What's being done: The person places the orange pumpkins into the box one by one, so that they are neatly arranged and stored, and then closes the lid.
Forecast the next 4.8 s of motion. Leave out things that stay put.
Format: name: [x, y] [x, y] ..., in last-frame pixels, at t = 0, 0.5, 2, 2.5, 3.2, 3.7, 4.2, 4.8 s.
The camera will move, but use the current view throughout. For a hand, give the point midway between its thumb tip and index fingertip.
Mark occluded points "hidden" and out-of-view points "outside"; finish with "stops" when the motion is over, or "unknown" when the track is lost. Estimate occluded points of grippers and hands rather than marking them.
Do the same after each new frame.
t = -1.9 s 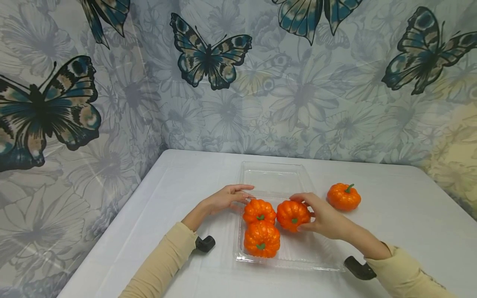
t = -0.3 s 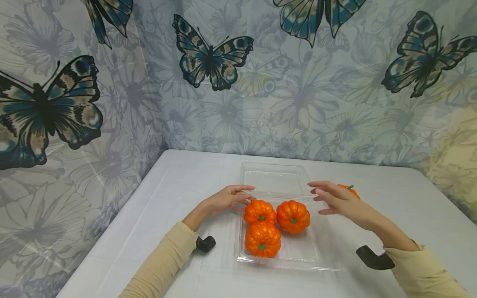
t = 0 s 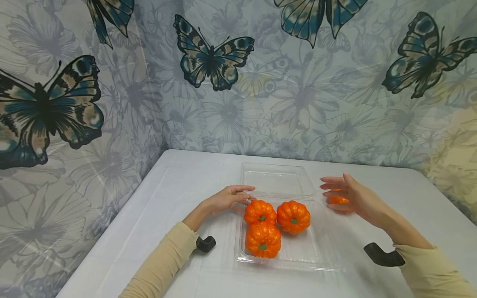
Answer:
orange pumpkin with long green stem: [340, 200] [340, 200] [340, 200] [342, 199] [346, 201] [346, 198] [349, 192] [344, 184]
right hand: [338, 179] [365, 174] [371, 188] [359, 193] [357, 196] [357, 194] [362, 189] [356, 182]

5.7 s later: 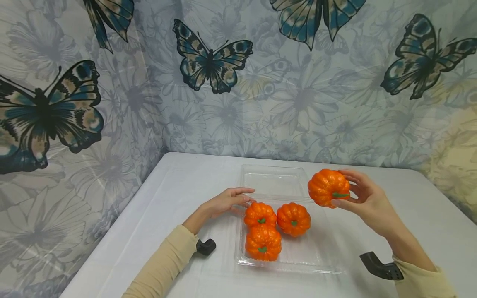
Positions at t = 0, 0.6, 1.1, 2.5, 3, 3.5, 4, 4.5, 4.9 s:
orange pumpkin with long green stem: [329, 188] [320, 204] [311, 222] [301, 244] stops
left hand: [258, 196] [258, 196] [258, 196] [258, 195] [258, 196] [258, 195] [256, 195] [249, 186] [249, 188]
right hand: [343, 188] [334, 204] [323, 220] [310, 242] [307, 245] [306, 244] [322, 213] [329, 189] [326, 190]

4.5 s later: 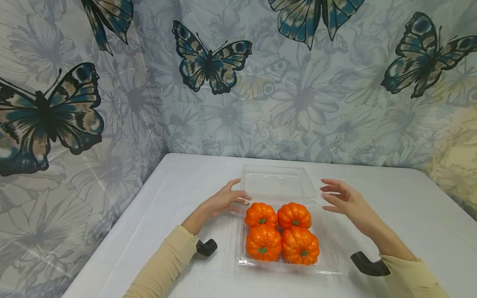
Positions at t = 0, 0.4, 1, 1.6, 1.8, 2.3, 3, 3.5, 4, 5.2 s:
orange pumpkin with long green stem: [300, 247] [300, 247] [300, 247] [300, 247] [300, 247] [300, 247] [300, 247] [300, 247] [300, 247] [296, 227]
orange pumpkin with short green stem: [294, 216] [294, 216] [294, 216] [294, 216] [294, 216] [294, 216] [294, 216] [294, 216] [294, 216] [293, 201]
clear plastic box with hinged lid: [285, 224] [285, 224] [284, 223] [284, 216] [285, 213] [285, 212] [287, 218] [287, 228] [287, 232] [285, 213]
left hand: [249, 186] [249, 188] [249, 190] [249, 191] [250, 191] [249, 193] [248, 186] [248, 190] [249, 191] [248, 197]
right hand: [329, 189] [326, 190] [324, 197] [324, 193] [325, 193] [326, 197] [327, 201] [328, 198] [330, 205] [329, 190]

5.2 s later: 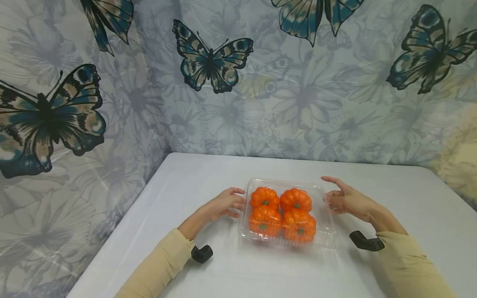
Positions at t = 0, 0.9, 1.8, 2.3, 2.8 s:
left hand: [250, 197] [251, 218] [252, 220] stops
right hand: [333, 189] [330, 185] [338, 219] [343, 224] [339, 223]

